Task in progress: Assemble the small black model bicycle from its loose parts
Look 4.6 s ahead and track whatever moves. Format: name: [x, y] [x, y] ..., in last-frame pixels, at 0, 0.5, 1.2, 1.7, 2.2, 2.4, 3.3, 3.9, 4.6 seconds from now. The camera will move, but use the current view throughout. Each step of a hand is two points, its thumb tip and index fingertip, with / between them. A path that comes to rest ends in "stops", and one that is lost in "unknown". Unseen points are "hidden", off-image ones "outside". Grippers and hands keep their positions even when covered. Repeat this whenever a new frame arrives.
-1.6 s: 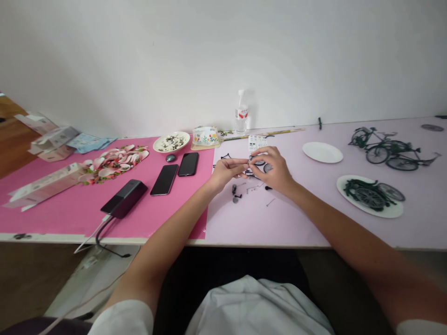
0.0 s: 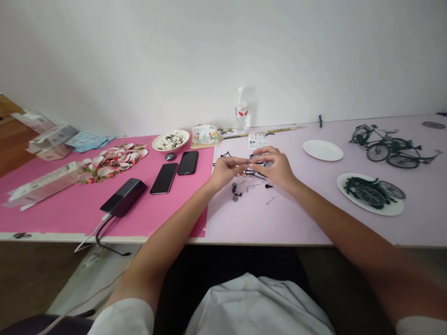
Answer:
small thin black screwdriver: hidden hidden hidden hidden hidden hidden [288, 171] [281, 146] [264, 156]
right hand: [249, 164]/[250, 163] [248, 166]/[251, 164] [247, 169]/[250, 166] [250, 172]/[251, 167] [251, 169]/[251, 166] [250, 169]/[251, 166] [286, 167]/[288, 168] [278, 148]/[276, 147] [260, 154]/[253, 158]

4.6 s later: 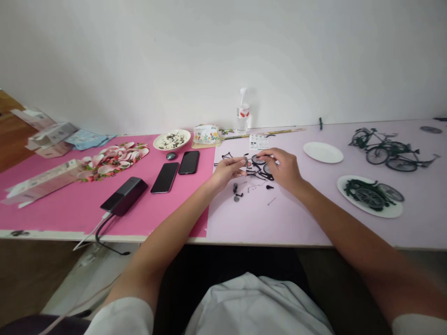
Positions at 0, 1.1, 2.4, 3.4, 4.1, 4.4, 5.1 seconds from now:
right hand: [262, 155]/[255, 159] [256, 160]/[253, 161] [257, 157]/[256, 160] [258, 157]/[257, 161] [258, 160]/[255, 162] [261, 160]/[255, 164] [254, 160]/[258, 170]

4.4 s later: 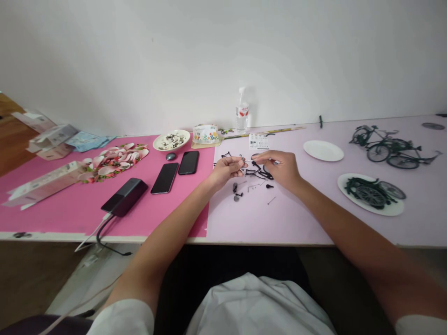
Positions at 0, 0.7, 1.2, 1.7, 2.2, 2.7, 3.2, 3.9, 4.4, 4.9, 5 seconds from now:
right hand: [260, 159]/[254, 163] [253, 159]/[257, 170] [252, 166]/[256, 164] [253, 161]/[260, 173] [251, 168]/[255, 166] [251, 165]/[260, 172] [259, 155]/[259, 164] [246, 172]/[248, 158] [246, 172]/[246, 158] stops

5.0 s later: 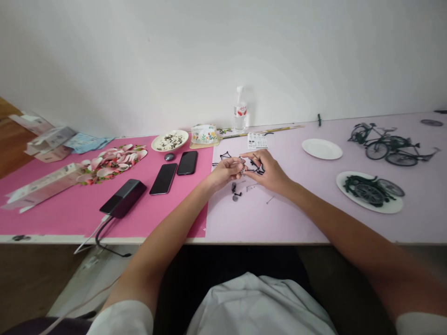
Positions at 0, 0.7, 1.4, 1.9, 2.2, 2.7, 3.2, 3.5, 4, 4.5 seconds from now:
small thin black screwdriver: [256, 157] [263, 149] [255, 162] [255, 163] [256, 163] [252, 171] [249, 174] [249, 170] stops
left hand: [245, 167]/[242, 166] [245, 168]/[240, 163] [241, 168]/[238, 166] [241, 169]/[238, 165] [241, 169]/[239, 166] [241, 176]/[237, 171] [239, 179]/[236, 174] [238, 173]/[235, 170] [238, 173]/[232, 169] [242, 169]/[235, 168]
right hand: [244, 171]/[242, 158] [265, 152]/[262, 156] [251, 161]/[247, 162] [250, 162]/[247, 163] [250, 163]/[247, 163] [245, 170]/[248, 174] [243, 165]/[254, 182] [245, 169]/[249, 174] [245, 170]/[250, 182] [244, 163]/[257, 176]

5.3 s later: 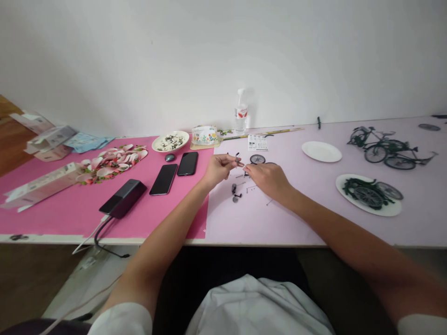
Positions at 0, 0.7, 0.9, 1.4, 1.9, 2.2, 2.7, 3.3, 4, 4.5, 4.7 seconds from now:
right hand: [245, 169]/[250, 175] [245, 160]/[249, 174] [245, 164]/[249, 176] [248, 171]/[249, 175] [248, 166]/[250, 174] [244, 163]/[249, 174] [246, 166]/[246, 167] [253, 165]/[243, 166] [248, 164]/[248, 165] [248, 169]/[248, 175] [247, 164]/[247, 178]

